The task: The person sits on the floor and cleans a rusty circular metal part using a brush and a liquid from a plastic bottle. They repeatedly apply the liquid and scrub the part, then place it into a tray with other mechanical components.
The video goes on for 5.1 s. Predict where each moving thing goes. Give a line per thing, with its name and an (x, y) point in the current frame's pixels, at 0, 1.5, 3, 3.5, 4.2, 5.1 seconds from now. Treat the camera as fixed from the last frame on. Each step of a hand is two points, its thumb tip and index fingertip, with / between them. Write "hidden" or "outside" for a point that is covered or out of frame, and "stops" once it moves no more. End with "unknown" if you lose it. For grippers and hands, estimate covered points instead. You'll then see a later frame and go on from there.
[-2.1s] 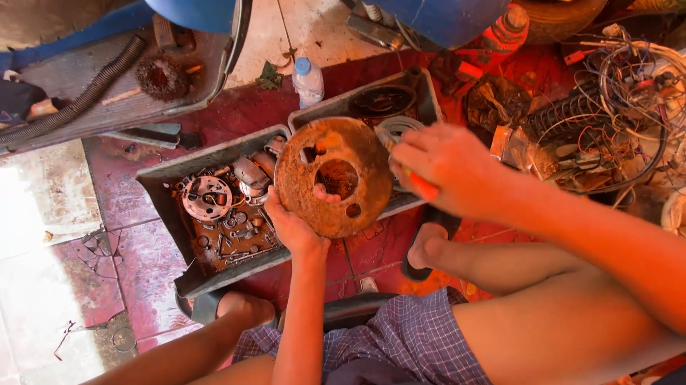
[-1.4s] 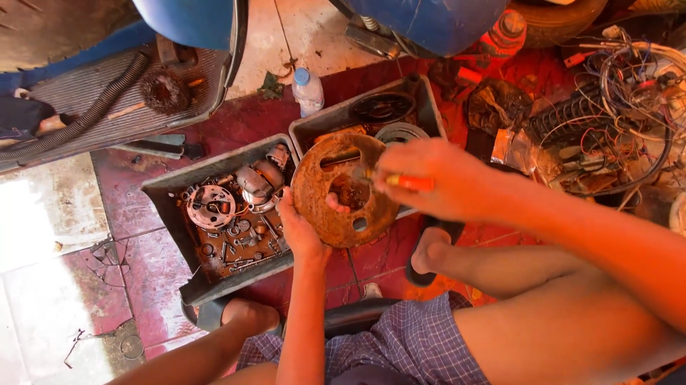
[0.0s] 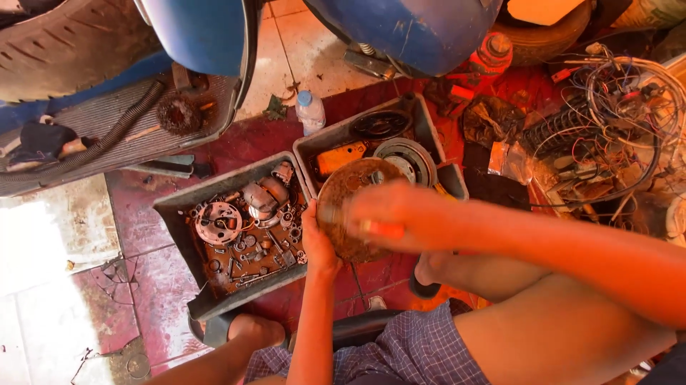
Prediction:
rusty round metal disc: (359, 205) (341, 126) (334, 136) (328, 135) stops
paintbrush with red-tipped handle: (362, 224) (427, 161) (427, 153) (427, 153) (403, 128) (443, 158)
left hand: (307, 200)/(329, 201) (341, 121)/(328, 129) (321, 137)/(319, 135) (318, 129)/(307, 122) (354, 215)/(345, 216) (216, 225)/(194, 235)
right hand: (356, 235)/(357, 234) (425, 165)/(426, 167) (424, 157)/(431, 159) (426, 157)/(430, 159) (402, 137)/(409, 129) (445, 166)/(447, 162)

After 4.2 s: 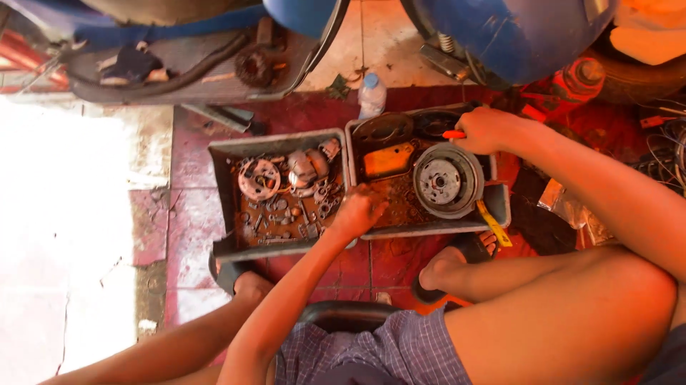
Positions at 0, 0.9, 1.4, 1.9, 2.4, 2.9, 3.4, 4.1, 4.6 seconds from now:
paintbrush with red-tipped handle: (459, 134) (490, 175) (275, 153) (260, 167) (263, 176) (260, 145) (315, 88) (348, 139) (342, 164)
stator plate with coils and wires: (258, 179) (261, 179) (261, 181) (253, 186) (231, 190) (218, 165) (241, 125) (266, 177) (264, 174)
left hand: (387, 206)/(378, 205) (258, 184)/(236, 188) (265, 182)/(245, 184) (256, 190)/(246, 194) (216, 195)/(228, 187) (192, 169)/(221, 163) (199, 90)/(247, 113) (231, 156)/(258, 162) (230, 174)/(245, 169)
right hand: (455, 141)/(464, 136) (490, 182)/(493, 179) (266, 161)/(273, 160) (257, 179)/(263, 164) (244, 180)/(234, 178) (219, 164)/(221, 153) (256, 131)/(260, 127) (289, 191)/(317, 177) (305, 149)/(297, 162)

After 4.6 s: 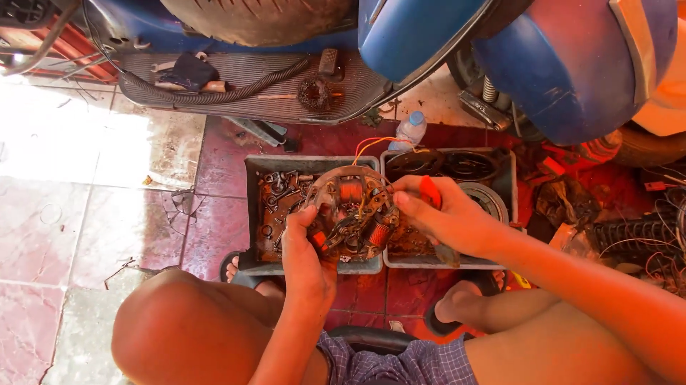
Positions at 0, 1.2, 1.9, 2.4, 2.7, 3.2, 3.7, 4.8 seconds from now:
paintbrush with red-tipped handle: (437, 216) (439, 206) (462, 212) (448, 219) (462, 205) (462, 165) (457, 176) (436, 225)
stator plate with coils and wires: (349, 212) (364, 198) (372, 215) (357, 206) (357, 209) (360, 211) (355, 209) (344, 191)
left hand: (310, 206)/(318, 200) (344, 219)/(355, 209) (335, 214)/(340, 210) (319, 211)/(324, 212) (318, 209)/(322, 209) (320, 210)/(323, 210) (318, 203)/(326, 206) (311, 193)/(331, 183)
right hand: (402, 196)/(386, 205) (401, 196)/(401, 218) (417, 199)/(431, 232) (402, 212)/(407, 169) (403, 214)/(394, 198) (440, 138)/(450, 166) (416, 147)/(428, 176) (393, 240)/(390, 231)

